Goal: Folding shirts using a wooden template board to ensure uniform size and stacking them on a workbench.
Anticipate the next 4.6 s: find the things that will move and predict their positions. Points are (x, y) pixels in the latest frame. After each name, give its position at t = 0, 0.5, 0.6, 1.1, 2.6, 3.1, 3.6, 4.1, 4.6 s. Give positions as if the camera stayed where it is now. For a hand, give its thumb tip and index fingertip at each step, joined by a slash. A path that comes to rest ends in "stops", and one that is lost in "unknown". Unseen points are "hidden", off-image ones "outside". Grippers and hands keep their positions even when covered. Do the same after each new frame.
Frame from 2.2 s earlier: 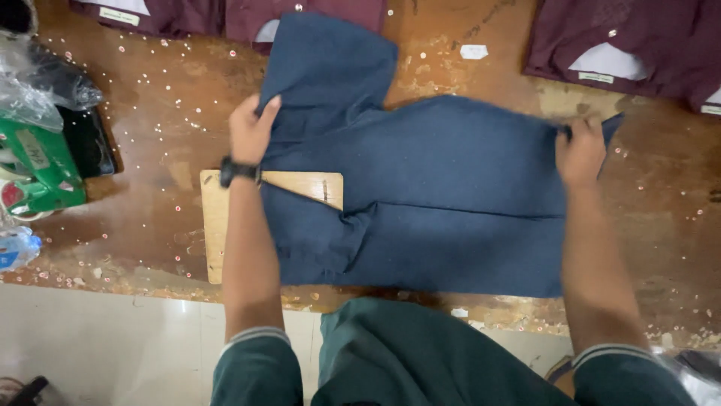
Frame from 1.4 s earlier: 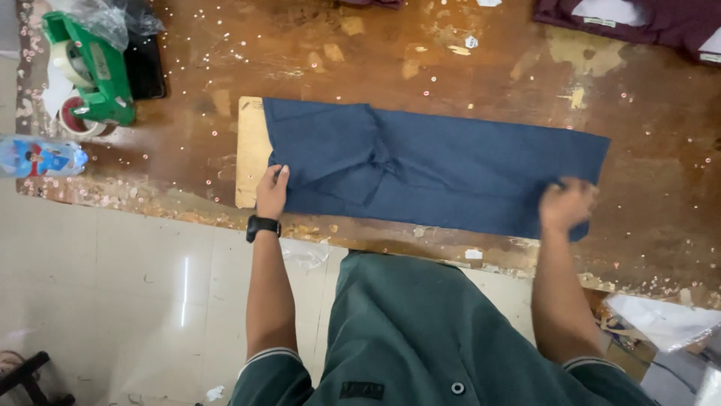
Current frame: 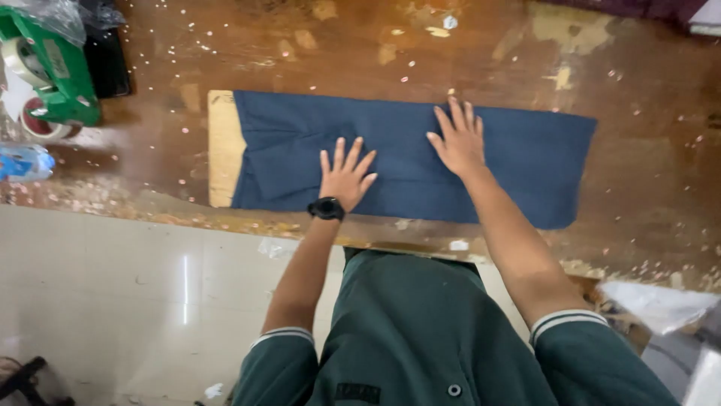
navy shirt with patterned stripe: (411, 160) (411, 160) (411, 160) (402, 169) (356, 172) (291, 168) (257, 163) (247, 156) (315, 174)
wooden template board: (225, 147) (225, 147) (225, 147) (225, 147) (225, 147) (225, 147) (225, 147) (209, 134) (375, 214)
left hand: (375, 177)/(373, 154) (473, 194)/(476, 168) (519, 215)/(526, 185) (556, 237)/(566, 201) (452, 229)/(424, 206) (316, 201)/(328, 190) (243, 210)/(245, 215) (224, 229)/(216, 231) (327, 249)/(321, 237)
right hand: (434, 136)/(442, 111) (613, 172)/(628, 154) (601, 165)/(618, 144) (567, 131)/(576, 112) (482, 175)/(463, 174) (267, 154)/(271, 143) (224, 105)/(224, 88) (266, 99)/(255, 82) (387, 140)/(370, 138)

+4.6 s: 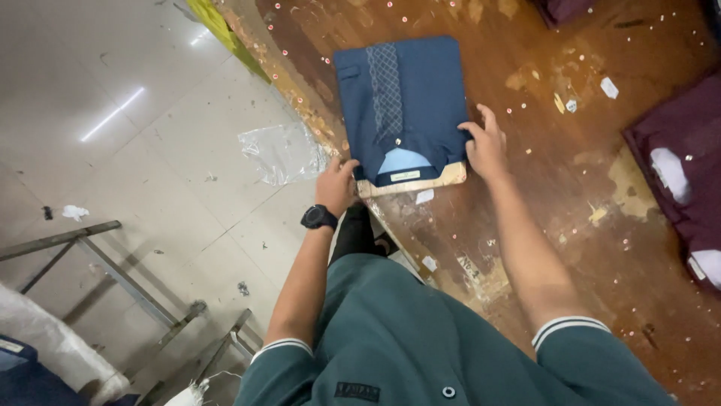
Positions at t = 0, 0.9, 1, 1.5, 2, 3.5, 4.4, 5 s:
navy shirt with patterned stripe: (402, 111) (400, 109) (405, 109) (413, 101) (412, 98) (538, 300) outside hidden
wooden template board: (415, 184) (411, 186) (414, 186) (424, 196) (528, 245) (580, 210) stops
left hand: (350, 175)/(356, 161) (362, 158)/(341, 137) (356, 138)/(340, 117) (401, 87)/(412, 63) (367, 112)/(359, 81) (493, 265)/(519, 246) (677, 329)/(695, 304) outside
right hand: (473, 141)/(464, 127) (469, 148)/(480, 140) (476, 172)/(480, 168) (423, 214)/(422, 218) (515, 294)/(516, 297) (519, 322)/(518, 316) (692, 368)/(687, 362) unknown

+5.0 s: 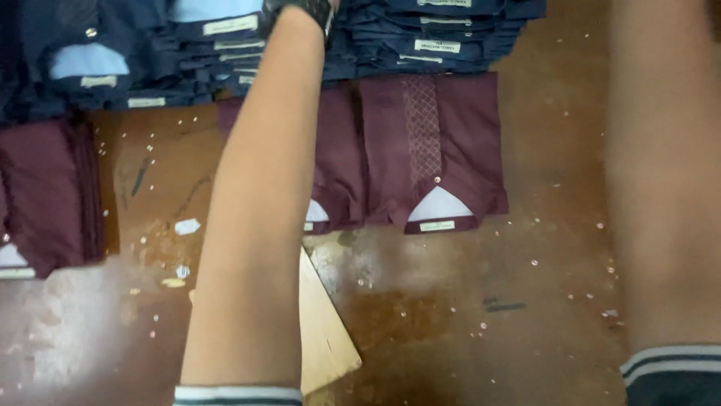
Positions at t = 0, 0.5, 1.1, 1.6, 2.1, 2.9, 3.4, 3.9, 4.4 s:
left hand: (352, 11)/outside (323, 60)/(312, 30) outside outside outside outside outside outside outside

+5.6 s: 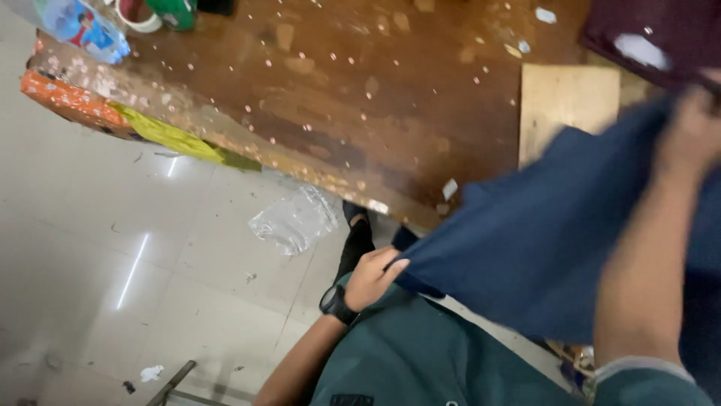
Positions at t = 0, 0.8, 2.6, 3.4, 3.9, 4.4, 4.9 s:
navy shirt with patterned stripe: (563, 242) (448, 152) (441, 143) (469, 154) (469, 154) (469, 154) (452, 184)
wooden template board: (569, 104) (569, 104) hidden (396, 143) (340, 115) (336, 105) (336, 105)
left hand: (406, 260)/(403, 265) (380, 77)/(377, 53) (300, 113)/(291, 119) (281, 58)/(276, 41) (270, 118)/(265, 97) (264, 184)/(260, 171) (284, 215)/(280, 213)
right hand: (691, 85)/(701, 75) (537, 166)/(561, 151) unknown

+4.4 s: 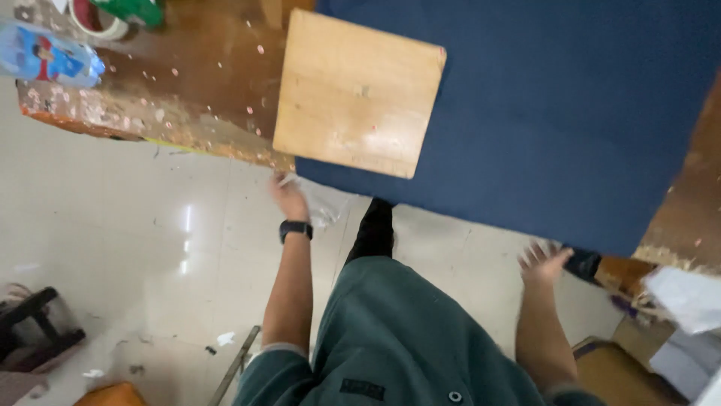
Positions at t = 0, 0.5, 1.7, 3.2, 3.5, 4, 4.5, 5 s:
navy shirt with patterned stripe: (518, 113) (498, 154) (515, 82) (510, 122) (525, 119) (525, 119) (508, 145) (502, 142)
left hand: (289, 187)/(282, 173) (317, 232)/(312, 230) (453, 121)/(456, 92) (425, 97)/(421, 70) (475, 131)/(473, 112) (618, 198)/(637, 179) (632, 236)/(663, 209) (612, 209)/(607, 194)
right hand: (570, 250)/(553, 246) (589, 283)/(584, 260) (631, 132)/(662, 119) (446, 108)/(444, 94) (615, 113)/(633, 89) (704, 124)/outside (684, 117)/(693, 115) (655, 93)/(656, 80)

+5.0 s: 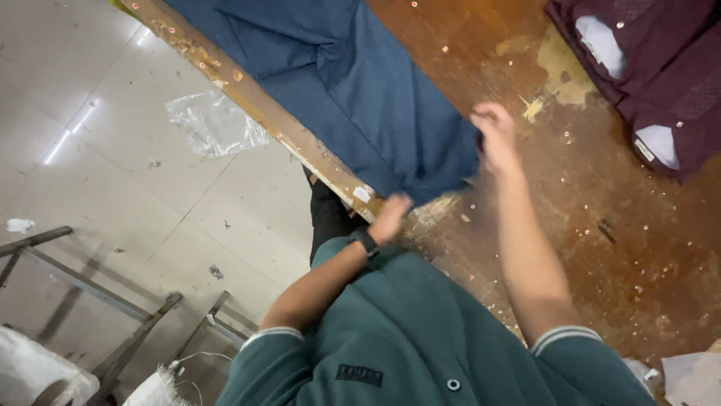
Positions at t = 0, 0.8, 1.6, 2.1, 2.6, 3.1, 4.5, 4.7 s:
navy shirt with patterned stripe: (344, 90) (306, 52) (254, 0) outside (294, 20) (294, 20) outside outside
wooden template board: outside outside outside (311, 68) (331, 99) (431, 180) outside outside
left hand: (409, 203)/(414, 191) (358, 168)/(348, 137) outside/(157, 5) (212, 79)/(216, 65) (231, 46)/(228, 21) (215, 19)/(209, 4) outside outside
right hand: (474, 116)/(480, 107) (395, 116)/(391, 112) outside outside (339, 111)/(337, 112) (465, 218)/(465, 223) outside outside

